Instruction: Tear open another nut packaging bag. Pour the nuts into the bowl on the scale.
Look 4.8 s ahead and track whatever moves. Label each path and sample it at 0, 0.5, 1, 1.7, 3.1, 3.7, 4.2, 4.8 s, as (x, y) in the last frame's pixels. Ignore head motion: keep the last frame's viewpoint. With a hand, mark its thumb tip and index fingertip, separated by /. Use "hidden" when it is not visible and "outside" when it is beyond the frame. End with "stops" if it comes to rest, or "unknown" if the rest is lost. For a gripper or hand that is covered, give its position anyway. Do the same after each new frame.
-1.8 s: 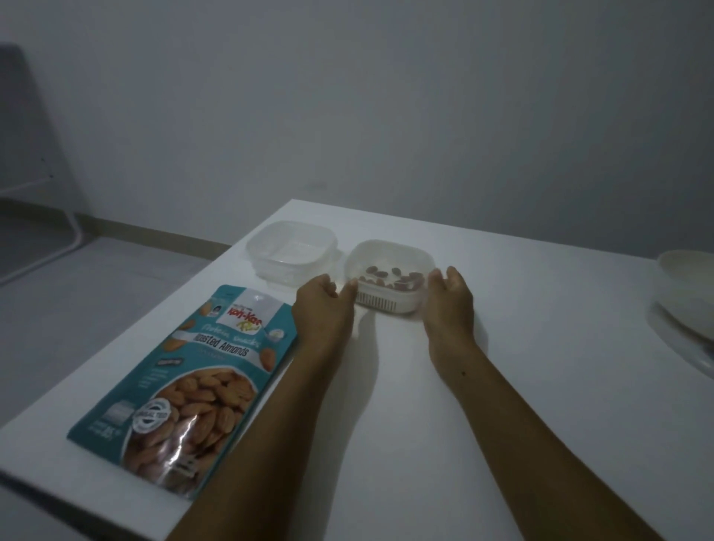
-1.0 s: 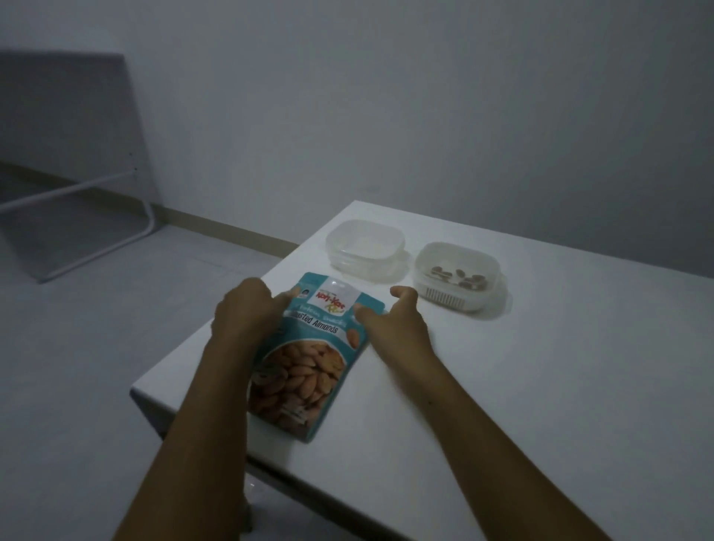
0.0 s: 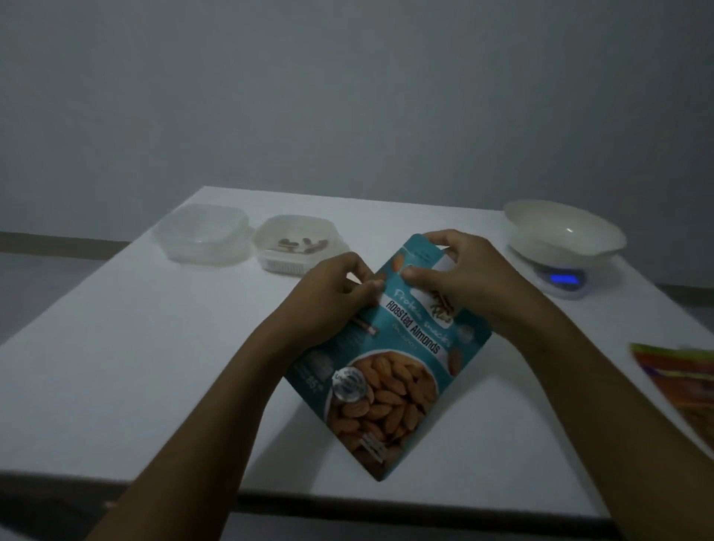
teal roasted almond bag: (390, 355) (462, 372) (462, 372) (457, 385) (671, 215) (683, 206) (661, 200) (661, 202)
left hand: (385, 278)/(373, 289) (445, 293)/(434, 304) (444, 291)/(432, 303) (450, 303)/(442, 312) (532, 151)/(555, 174) (570, 200)/(584, 209) (552, 203)/(570, 219) (554, 205)/(563, 220)
right hand: (403, 271)/(422, 237) (462, 293)/(475, 303) (465, 291)/(465, 288) (476, 280)/(480, 294) (704, 198)/(689, 203) outside/(703, 189) (708, 186)/(687, 198) (701, 193)/(680, 204)

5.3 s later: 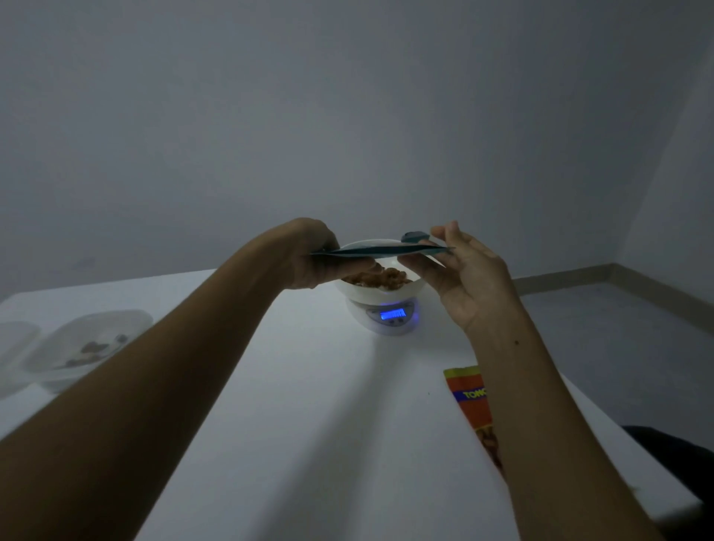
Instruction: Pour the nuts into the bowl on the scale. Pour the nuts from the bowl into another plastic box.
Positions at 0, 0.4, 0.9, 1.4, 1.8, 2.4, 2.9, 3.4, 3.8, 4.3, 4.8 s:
teal roasted almond bag: (382, 249) (391, 241) (386, 222) (386, 219) (390, 221) (402, 375) (432, 533) (403, 514) (373, 496) (365, 493) (354, 505)
left hand: (337, 256)/(347, 268) (341, 245)/(360, 261) (335, 206)/(370, 233) (331, 206)/(369, 222) (336, 212)/(373, 224) (342, 339)/(352, 301) (371, 467)/(370, 422) (372, 477)/(388, 430) (381, 508)/(388, 427) (392, 510)/(373, 432) (361, 486)/(362, 427)
right hand: (444, 227)/(431, 239) (450, 226)/(439, 233) (419, 230)/(416, 224) (424, 227)/(422, 221) (427, 229)/(422, 222) (458, 214)/(446, 216) (406, 294)/(394, 299) (366, 325)/(352, 337) (343, 360)/(330, 373) (339, 374)/(326, 361) (340, 371)/(335, 372)

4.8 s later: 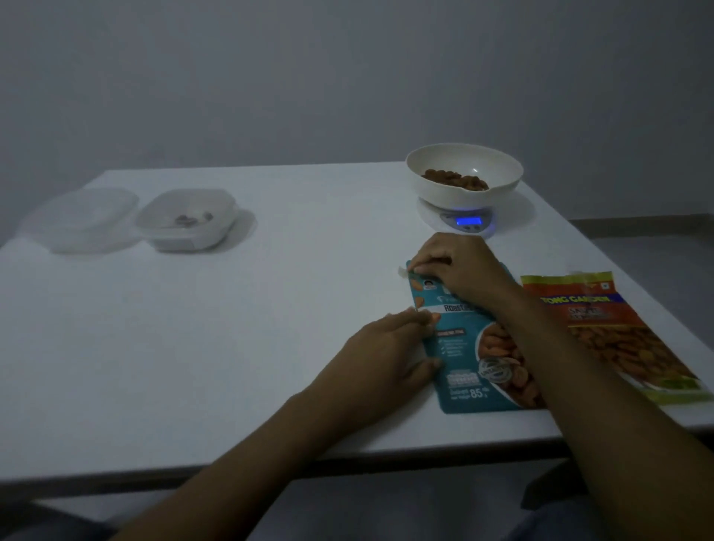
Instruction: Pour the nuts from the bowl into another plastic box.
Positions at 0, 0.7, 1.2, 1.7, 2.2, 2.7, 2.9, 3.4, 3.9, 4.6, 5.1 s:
translucent plastic box: (80, 221) (80, 221) (108, 221) (62, 211) (297, 236) (336, 257) (336, 257) (333, 253) (334, 253) (344, 255) (340, 250)
clear plastic lid: (80, 207) (80, 207) (104, 209) (46, 194) (284, 221) (326, 243) (324, 242) (327, 238) (323, 237) (346, 181) (341, 169)
left hand: (445, 352)/(445, 308) outside/(9, 227) (26, 210)/(28, 217) outside (213, 234)/(235, 226) (262, 258)/(284, 251) (260, 260)/(278, 252) (261, 260)/(289, 252) (257, 243)/(289, 255) (292, 249)/(290, 235) (285, 239)/(285, 220)
right hand: (418, 264)/(412, 265) (156, 215)/(145, 221) (67, 243)/(106, 234) (58, 207)/(91, 217) (305, 226)/(324, 242) (356, 246)/(373, 267) (344, 241)/(370, 227) (288, 285)/(315, 255) (288, 262)/(311, 243) (368, 182)/(373, 174) (370, 159)/(370, 142)

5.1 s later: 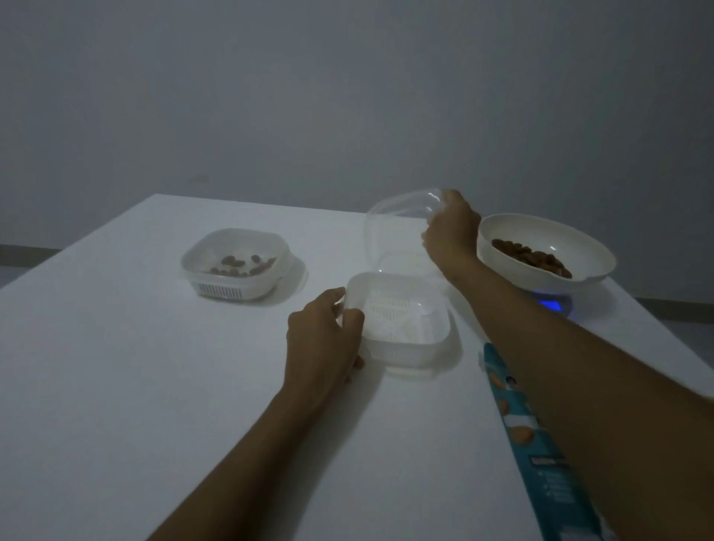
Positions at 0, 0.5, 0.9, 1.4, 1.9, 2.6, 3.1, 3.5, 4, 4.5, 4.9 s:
clear plastic lid: (406, 229) (396, 258) (400, 262) stops
white scale bowl: (544, 252) (544, 252) (544, 252) (544, 252) (547, 251) (436, 225) (426, 216) (428, 204) (430, 195) (429, 188) (417, 206)
pile of almonds: (532, 258) (532, 258) (532, 258) (532, 258) (536, 252) (419, 257) (414, 265) (412, 261) (411, 262) (402, 289) (394, 319)
left hand: (348, 307)/(347, 281) (348, 305)/(344, 283) (345, 303)/(345, 280) (345, 303)/(349, 280) (345, 304)/(351, 282) (341, 303)/(360, 282) stops
right hand: (439, 223)/(439, 204) (430, 256)/(437, 248) (454, 222)/(441, 228) (618, 232)/(630, 237) (612, 272)/(597, 270) (469, 296)/(467, 276) (464, 282)/(480, 258) (467, 270)/(485, 253) (475, 269)/(494, 246) (487, 257)/(501, 236) (482, 247)/(517, 229)

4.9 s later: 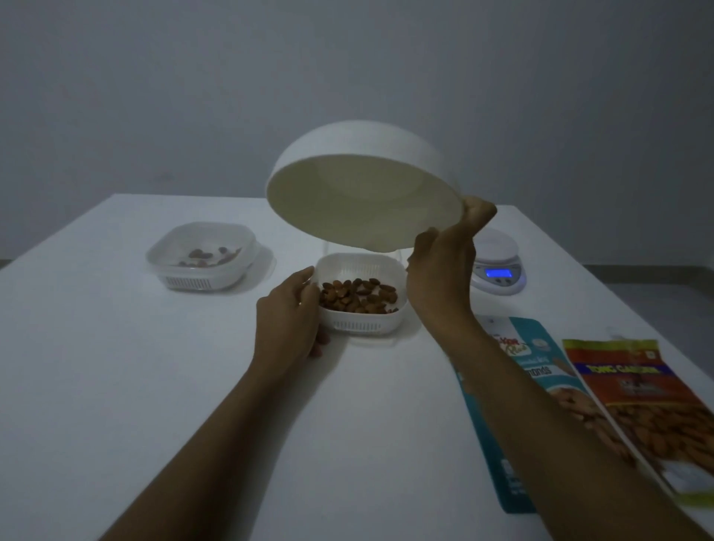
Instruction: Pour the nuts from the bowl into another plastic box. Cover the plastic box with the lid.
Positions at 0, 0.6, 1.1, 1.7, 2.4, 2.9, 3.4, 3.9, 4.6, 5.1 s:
translucent plastic box: (360, 294) (361, 294) (359, 295) (357, 294) (366, 296) (365, 295) (360, 298) (362, 297) (363, 297) (320, 287)
clear plastic lid: (363, 249) (363, 249) (363, 249) (363, 249) (355, 241) (363, 239) (358, 277) (361, 275) (363, 276) (316, 266)
white scale bowl: (365, 186) (475, 194) (500, 220) (492, 225) stops
pile of almonds: (358, 297) (358, 297) (358, 297) (358, 297) (358, 297) (358, 297) (358, 297) (358, 297) (358, 293) (314, 285)
left hand: (304, 284)/(324, 265) (309, 283)/(332, 272) (309, 283)/(331, 268) (308, 281)/(328, 266) (306, 285)/(320, 257) (306, 285)/(323, 261) (293, 279)/(308, 264) (313, 277)/(324, 253) (319, 273)/(311, 247) (268, 317)/(266, 264)
right hand: (428, 221)/(456, 201) (529, 219)/(527, 219) (550, 242)/(547, 243) (545, 187)/(557, 181) (398, 245)/(400, 247) (389, 254)/(390, 234) (386, 320)/(379, 295) (381, 288)/(378, 277) (388, 283)/(394, 253) (322, 291)/(338, 248)

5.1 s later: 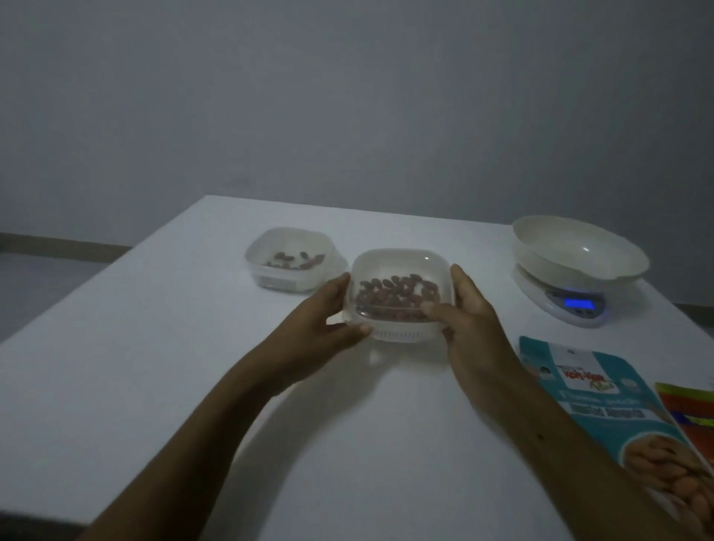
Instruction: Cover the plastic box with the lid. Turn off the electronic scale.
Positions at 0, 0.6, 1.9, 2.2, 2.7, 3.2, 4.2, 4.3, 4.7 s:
translucent plastic box: (399, 299) (187, 242) (206, 247) stops
clear plastic lid: (399, 279) (182, 226) (207, 233) stops
pile of almonds: (398, 297) (176, 239) (204, 244) stops
left hand: (361, 322)/(360, 273) (122, 243)/(135, 229) (138, 245)/(131, 229) (272, 242)/(279, 229) (487, 310)/(487, 288) (491, 324)/(485, 298) (492, 323)/(487, 297) (491, 322)/(486, 297) (488, 295)/(485, 307)
right hand: (409, 304)/(423, 263) (175, 229)/(225, 215) (226, 240)/(232, 217) (395, 245)/(379, 231) (636, 323)/(606, 313) (621, 332)/(598, 299) (600, 335)/(593, 317) (602, 327)/(602, 322) (651, 311)/(627, 306)

